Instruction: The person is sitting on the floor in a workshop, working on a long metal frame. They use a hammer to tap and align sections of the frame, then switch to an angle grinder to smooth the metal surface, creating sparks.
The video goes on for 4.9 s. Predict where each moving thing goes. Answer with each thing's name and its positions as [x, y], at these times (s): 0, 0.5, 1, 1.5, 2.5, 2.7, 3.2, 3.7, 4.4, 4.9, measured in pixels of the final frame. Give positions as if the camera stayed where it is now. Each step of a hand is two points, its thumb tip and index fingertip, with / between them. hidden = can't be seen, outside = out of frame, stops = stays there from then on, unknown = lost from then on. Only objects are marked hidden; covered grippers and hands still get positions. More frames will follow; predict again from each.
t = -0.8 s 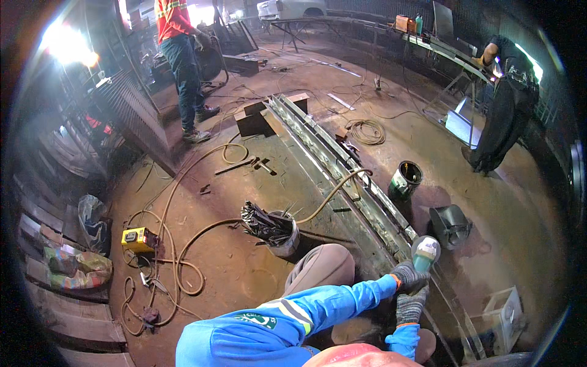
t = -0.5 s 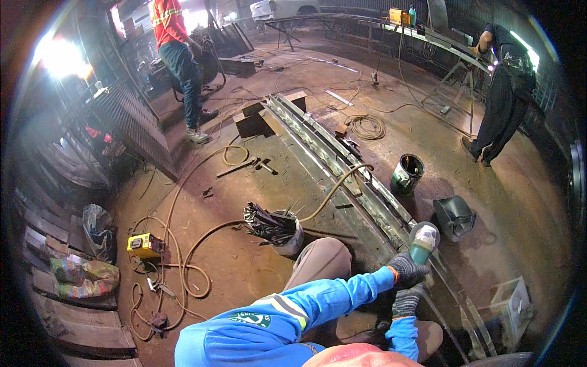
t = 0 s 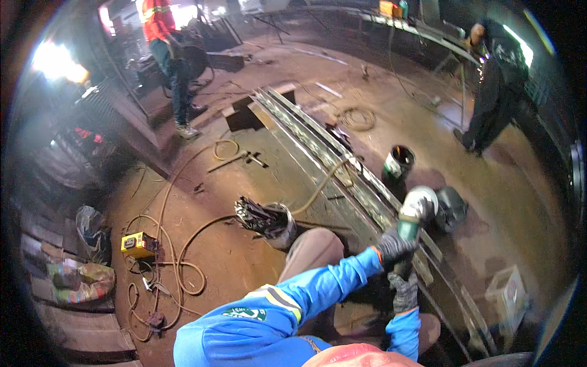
teal and silver angle grinder: [409, 228] [384, 225] [372, 248] [358, 261] [346, 256] [344, 257] [338, 256] [341, 257] [343, 255] [345, 250]
left hand: [416, 242]/[413, 234] [383, 226]/[390, 229] [377, 257]/[385, 250] [363, 298]/[362, 287] [383, 317]/[380, 313] [383, 316]/[380, 311] [375, 313]/[369, 303] [362, 322]/[358, 310] [360, 299]/[354, 288] [361, 296]/[356, 285]
right hand: [398, 270]/[400, 257] [375, 281]/[383, 260] [369, 281]/[361, 277] [352, 286]/[365, 275] [343, 283]/[350, 277] [343, 282]/[349, 278] [339, 284]/[344, 280] [342, 283]/[346, 281] [348, 286]/[350, 286] [360, 290]/[365, 291]

